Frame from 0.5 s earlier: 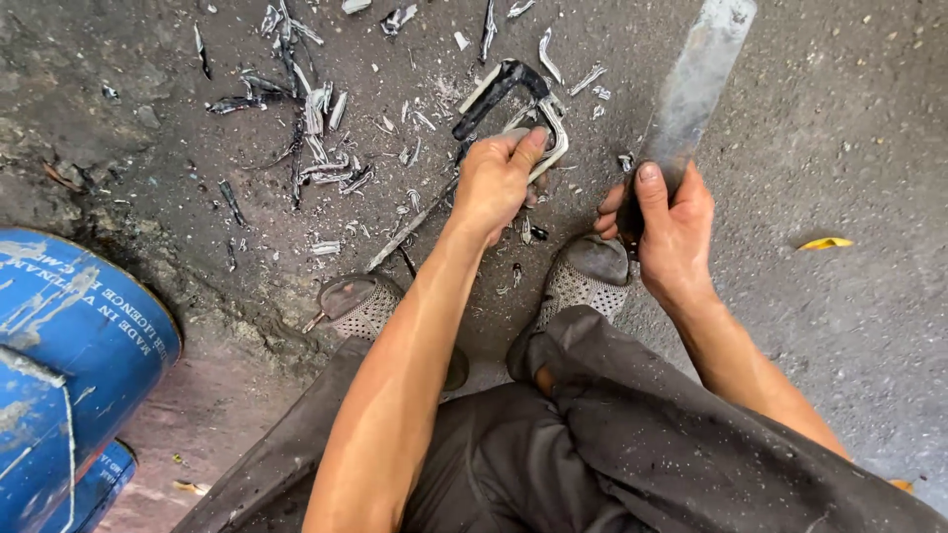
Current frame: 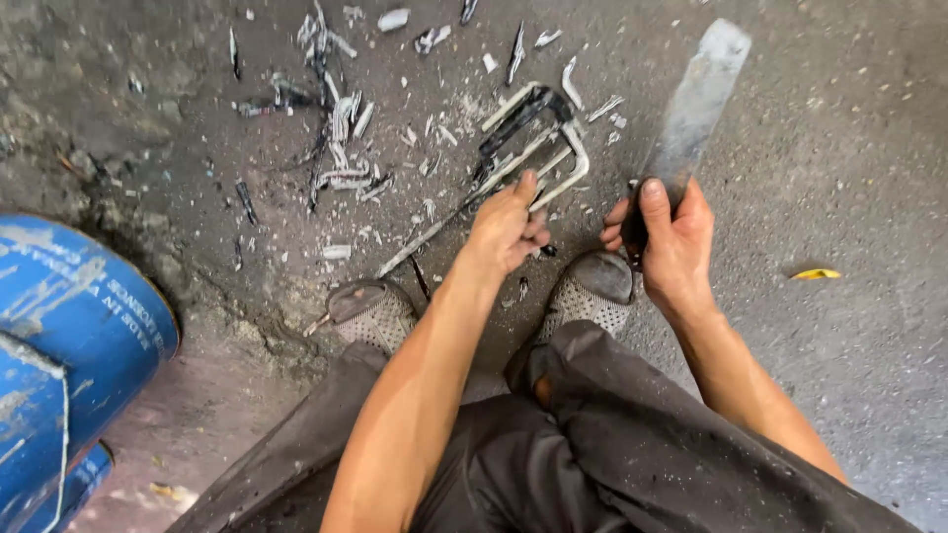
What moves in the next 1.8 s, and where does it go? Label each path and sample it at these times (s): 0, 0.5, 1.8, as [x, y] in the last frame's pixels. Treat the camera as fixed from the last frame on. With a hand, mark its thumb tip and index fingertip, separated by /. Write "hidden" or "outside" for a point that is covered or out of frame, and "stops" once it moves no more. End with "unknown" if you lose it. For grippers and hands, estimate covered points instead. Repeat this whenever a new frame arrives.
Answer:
paint-crusted metal mixing paddle with long rod: [521, 154] [519, 133] [529, 139]
left hand: [534, 176]/[548, 202] [569, 139]/[559, 145] [579, 163]/[582, 186]

